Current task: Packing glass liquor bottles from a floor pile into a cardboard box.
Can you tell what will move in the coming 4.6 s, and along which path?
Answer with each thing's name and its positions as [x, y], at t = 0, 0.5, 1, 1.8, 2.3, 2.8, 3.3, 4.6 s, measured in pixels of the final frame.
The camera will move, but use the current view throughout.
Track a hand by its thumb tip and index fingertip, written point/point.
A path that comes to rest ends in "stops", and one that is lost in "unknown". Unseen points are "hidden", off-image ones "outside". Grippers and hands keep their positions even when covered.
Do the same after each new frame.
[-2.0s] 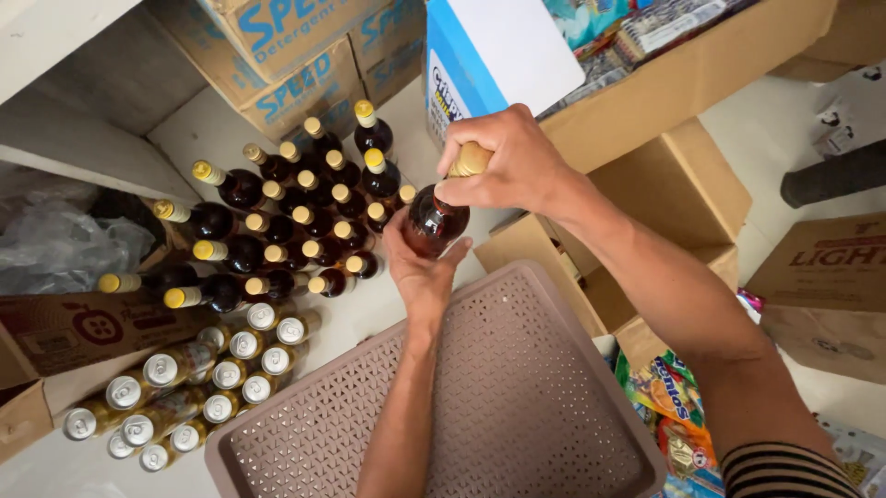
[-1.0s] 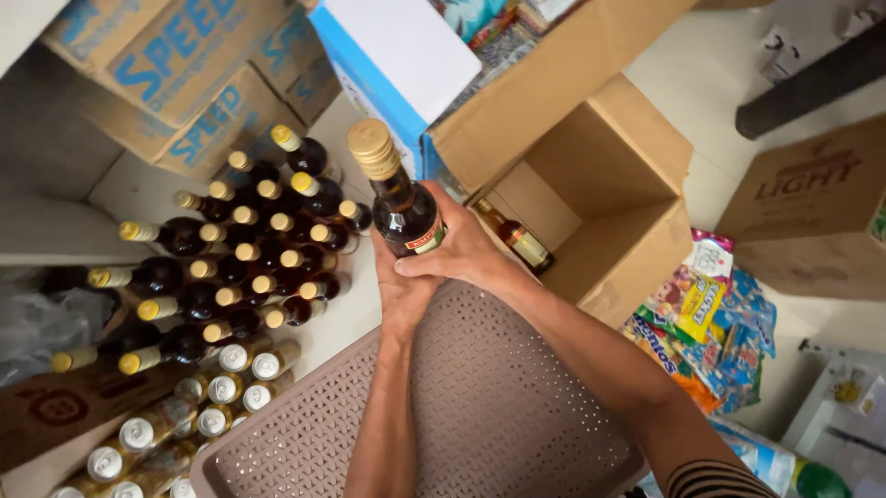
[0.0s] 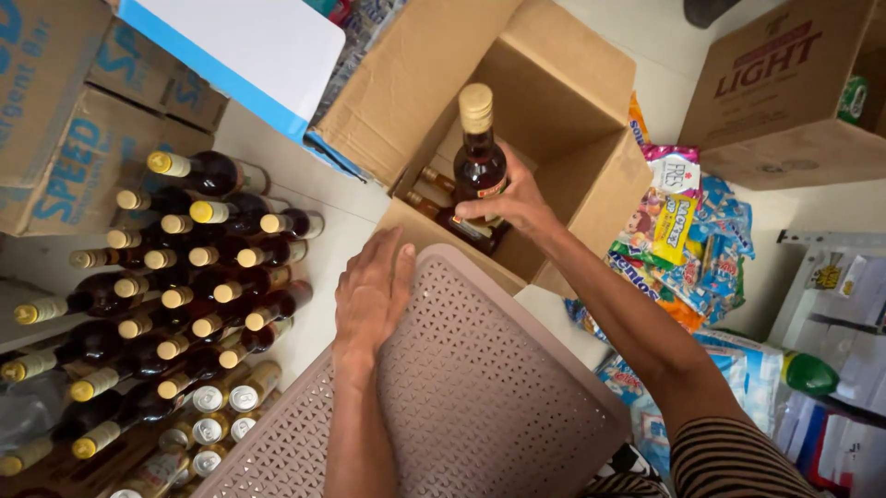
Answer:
small amber liquor bottle with gold cap: [480, 163] [488, 150] [465, 169] [420, 237] [370, 294] [318, 345] [324, 342] [385, 326]
open plain cardboard box: [519, 152] [519, 152] [519, 152] [519, 152] [519, 152] [482, 170] [468, 185] [481, 187]
left hand: [409, 253]/[396, 229] [404, 241]/[405, 202] [456, 177]/[409, 131] [348, 209]/[350, 220] [316, 285]/[313, 295] [234, 342]/[239, 348] [255, 337]/[256, 345] [276, 344]/[292, 347]
right hand: [461, 215]/[470, 144] [479, 186]/[483, 142] [473, 206]/[466, 166] [489, 242]/[478, 200] [418, 288]/[398, 245] [449, 267]/[448, 241] [432, 276]/[427, 259] [472, 233]/[437, 263]

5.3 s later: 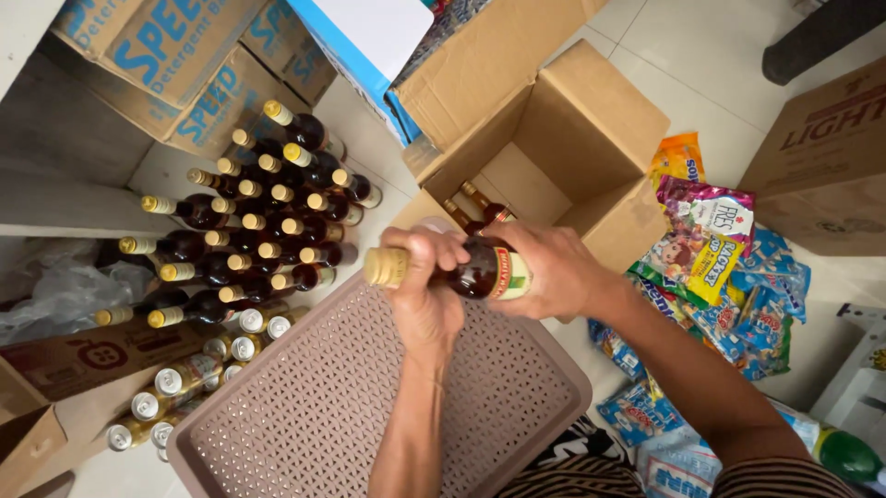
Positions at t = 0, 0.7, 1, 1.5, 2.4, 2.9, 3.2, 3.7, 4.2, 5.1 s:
small amber liquor bottle with gold cap: [471, 267] [493, 241] [500, 238] [542, 178] [528, 176] [533, 177] stops
left hand: [415, 241]/[419, 255] [406, 189]/[424, 213] [402, 188]/[429, 199] [446, 212]/[422, 186] [450, 206]/[423, 175] [446, 205]/[421, 174] [446, 206]/[421, 174] [449, 208]/[424, 174] stops
right hand: [492, 300]/[487, 228] [505, 283]/[504, 216] [519, 270]/[510, 212] [562, 219]/[569, 176] [542, 207]/[547, 189] [535, 211]/[548, 178] [535, 211]/[544, 177] [536, 212]/[545, 180] [546, 209]/[547, 183] [547, 211]/[546, 193]

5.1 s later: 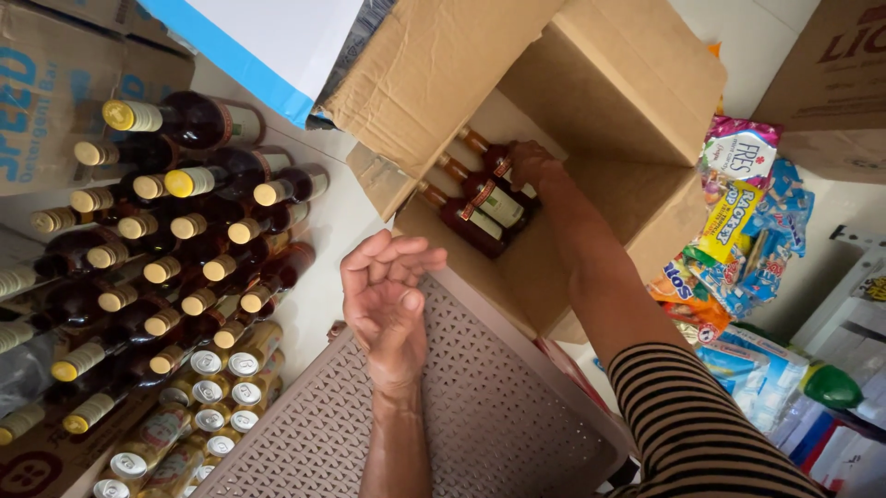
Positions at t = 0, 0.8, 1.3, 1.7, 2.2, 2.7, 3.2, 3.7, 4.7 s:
small amber liquor bottle with gold cap: [503, 162] [497, 165] [495, 190] stops
small amber liquor bottle with gold cap: [295, 185] [295, 185] [295, 185] [295, 185] [295, 185] [295, 185] [295, 185] [281, 181] [285, 206]
left hand: [416, 295]/[382, 234] [412, 300]/[382, 231] [372, 311]/[360, 238] [377, 326]/[351, 260] [316, 345]/[288, 290] [63, 436]/[34, 390] [42, 446]/[27, 396] [100, 394]/[120, 368] [154, 360]/[153, 323]
right hand: [517, 191]/[516, 169] [514, 191]/[508, 164] [519, 179]/[518, 162] [516, 185]/[505, 179] [405, 227]/[402, 219] [256, 248]/[261, 230] [271, 194]/[240, 161] [275, 192]/[256, 165] [261, 217]/[258, 196]

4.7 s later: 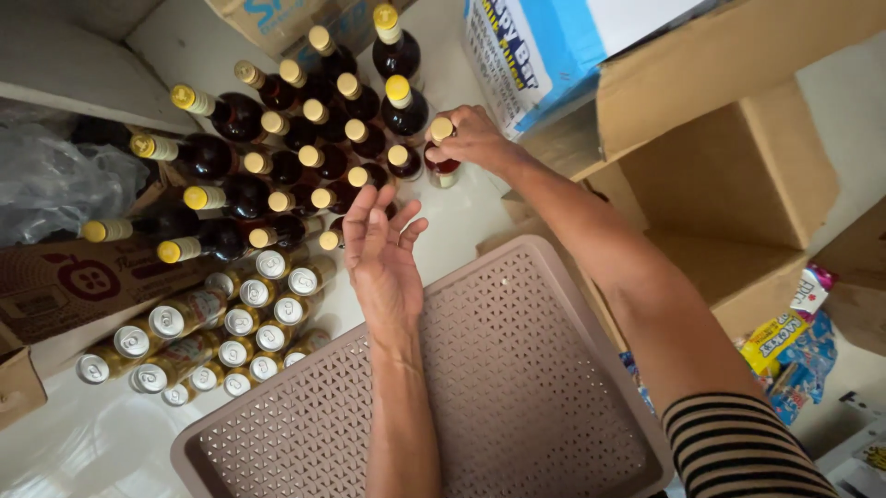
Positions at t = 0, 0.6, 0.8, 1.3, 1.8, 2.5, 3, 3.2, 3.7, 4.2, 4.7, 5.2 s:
small amber liquor bottle with gold cap: [443, 156] [448, 149] [471, 167] [523, 207] [564, 236] [581, 240] [588, 246] [589, 243] [623, 244] [620, 235] [562, 286] [576, 313]
left hand: [374, 215]/[372, 189] [464, 217]/[393, 156] [505, 223]/[415, 146] [581, 281]/[525, 217] [628, 317]/[584, 260] [641, 318]/[598, 250] [645, 327]/[602, 258] [641, 316]/[600, 258] [651, 321]/[628, 235] [702, 294]/[640, 193] [552, 284]/[553, 281] [506, 338]/[537, 331]
right hand: [433, 154]/[433, 138] [449, 137]/[451, 114] [485, 156]/[486, 137] [585, 221]/[598, 159] [741, 192]/[755, 84] [678, 286]/[676, 230] [705, 250]/[708, 231] [655, 322]/[671, 220] [622, 317]/[640, 225] [618, 292]/[650, 212] [599, 339]/[624, 249] [724, 246]/[647, 270]

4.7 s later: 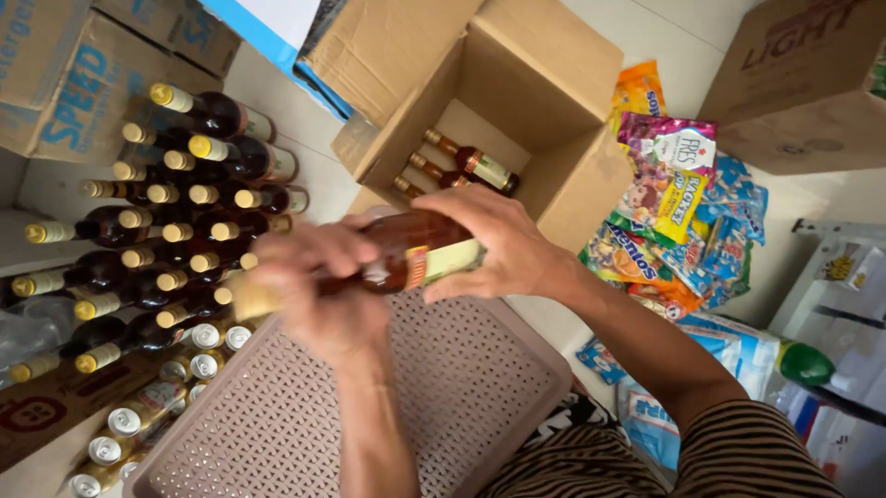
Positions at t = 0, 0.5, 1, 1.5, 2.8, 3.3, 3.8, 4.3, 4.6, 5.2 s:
small amber liquor bottle with gold cap: [388, 257] [404, 277] [393, 285] [403, 289] [449, 258] [454, 246] [470, 213] [494, 182] [499, 174] [501, 181]
left hand: [277, 269]/[318, 261] [236, 331]/[306, 311] [232, 337]/[301, 318] [314, 320]/[348, 303] [288, 243]/[341, 243] [310, 205]/[356, 224] [398, 205]/[391, 168] [437, 223]/[430, 201] [438, 232]/[428, 208] [450, 230]/[444, 204]
right hand: [434, 292]/[424, 204] [507, 167]/[459, 214] [501, 180]/[502, 177] [430, 304]/[421, 229] [479, 284]/[468, 225] [477, 276]/[471, 215] [482, 248]/[478, 181] [505, 219]/[510, 178] [517, 210]/[506, 171] [518, 213]/[502, 177]

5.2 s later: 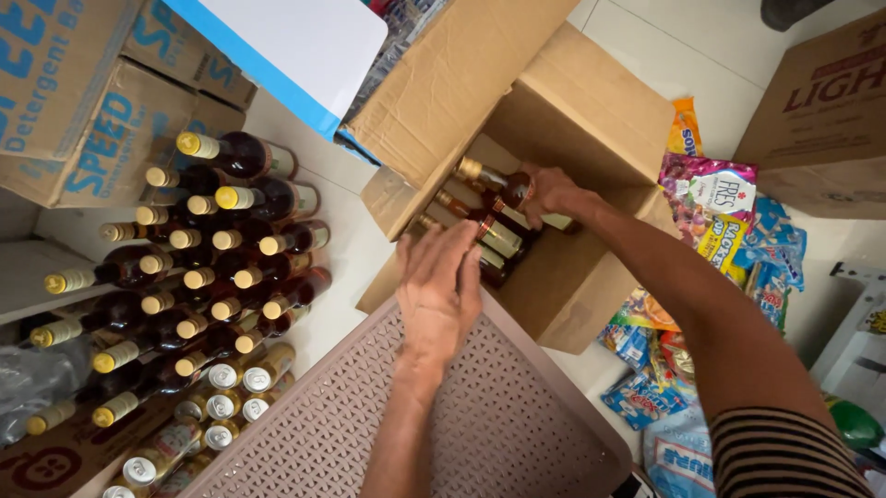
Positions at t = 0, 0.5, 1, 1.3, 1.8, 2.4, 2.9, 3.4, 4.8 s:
small amber liquor bottle with gold cap: [516, 190] [521, 161] [514, 159] [514, 158] [515, 157] [515, 151] [528, 156] [527, 160] [511, 150]
left hand: [474, 250]/[469, 225] [471, 246]/[462, 216] [469, 239]/[460, 206] [477, 240]/[470, 209] [482, 240]/[474, 208] [487, 237]/[477, 204] [492, 240]/[483, 204] [495, 243]/[486, 207] [505, 236]/[501, 206]
right hand: [533, 222]/[518, 185] [534, 196]/[537, 183] [514, 193]/[511, 149] [509, 180]/[511, 151] [504, 161]/[511, 155] [495, 153]/[495, 139] [508, 177]/[520, 137] [518, 174]/[522, 167] [501, 173]/[517, 142]

